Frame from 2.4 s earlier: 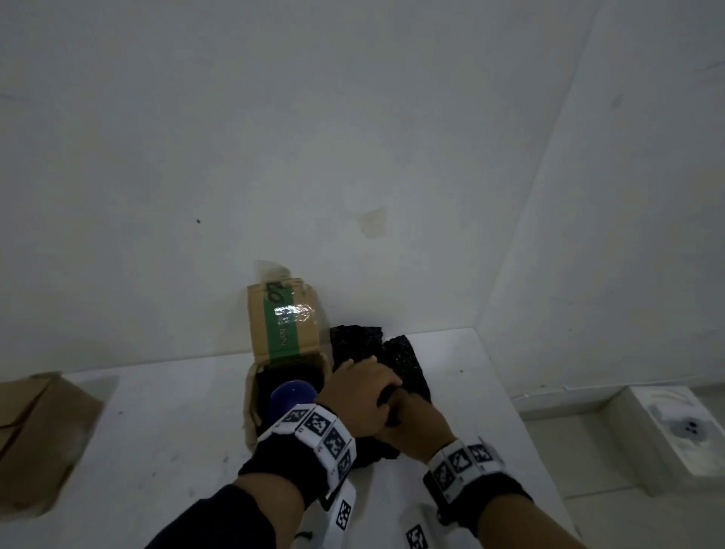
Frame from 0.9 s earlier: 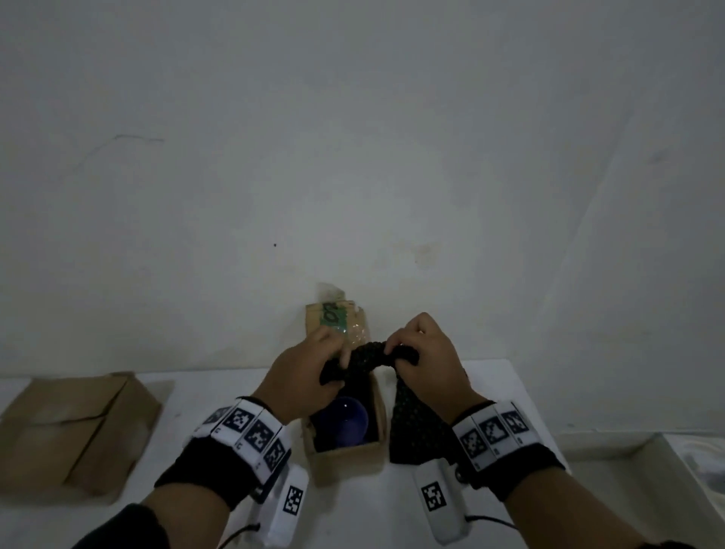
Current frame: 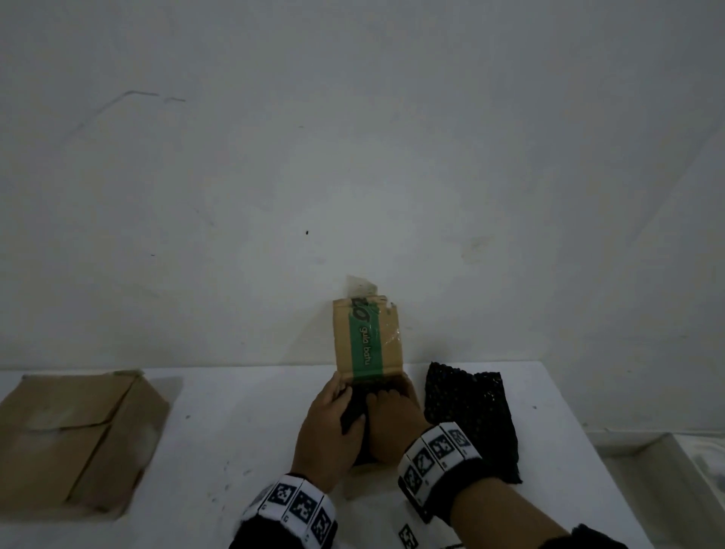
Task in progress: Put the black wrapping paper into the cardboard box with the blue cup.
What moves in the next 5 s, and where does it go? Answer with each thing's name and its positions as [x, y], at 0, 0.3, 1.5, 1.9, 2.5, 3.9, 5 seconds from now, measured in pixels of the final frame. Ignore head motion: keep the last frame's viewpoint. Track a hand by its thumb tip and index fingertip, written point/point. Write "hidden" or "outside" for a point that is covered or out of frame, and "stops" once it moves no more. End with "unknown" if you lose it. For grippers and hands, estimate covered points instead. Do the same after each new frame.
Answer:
black wrapping paper, crumpled piece: [357, 410] [356, 427] [356, 416] [370, 404] [364, 410] [350, 418] hidden
black wrapping paper, flat sheet: [473, 417] [473, 417] [473, 417] [473, 417] [473, 417] [479, 417] [435, 384]
left hand: [361, 408]/[351, 374] [352, 387]/[355, 371] [313, 384]/[344, 374] [319, 384]/[349, 374] [321, 386]/[341, 370] [481, 417]/[444, 387] [409, 369]/[396, 360]
right hand: [365, 422]/[371, 401] [354, 390]/[356, 384] [348, 432]/[346, 411] [363, 452]/[349, 452] [355, 449]/[353, 438] [500, 427]/[520, 426] [468, 359]/[461, 360]

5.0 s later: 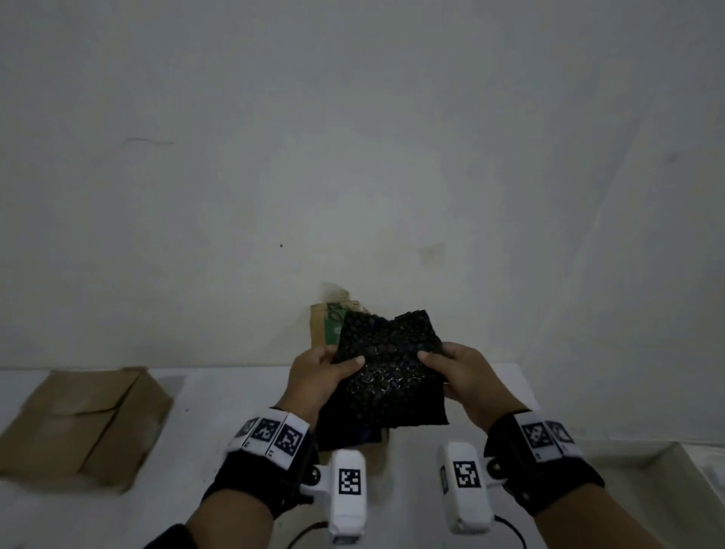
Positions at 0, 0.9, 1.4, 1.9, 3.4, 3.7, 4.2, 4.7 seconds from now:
small cardboard box with green tape: [331, 326] [338, 365] [340, 367] [339, 368] [339, 374] [336, 367] [343, 382] [343, 419]
black wrapping paper, flat sheet: [386, 374] [352, 408] [350, 405] [352, 402] [347, 400] [332, 404] [341, 406] hidden
left hand: [365, 361]/[357, 354] [293, 369]/[306, 358] [302, 372]/[318, 363] [296, 375]/[309, 364] [307, 375]/[314, 360] [309, 369]/[314, 359] [311, 368]/[319, 358] [310, 390]/[319, 376]
right hand: [419, 352]/[414, 354] [324, 428]/[341, 407] [328, 441]/[327, 392] [320, 441]/[316, 390] [315, 436]/[342, 379] [321, 412]/[326, 397] [364, 364]/[371, 332] [383, 410]/[357, 397]

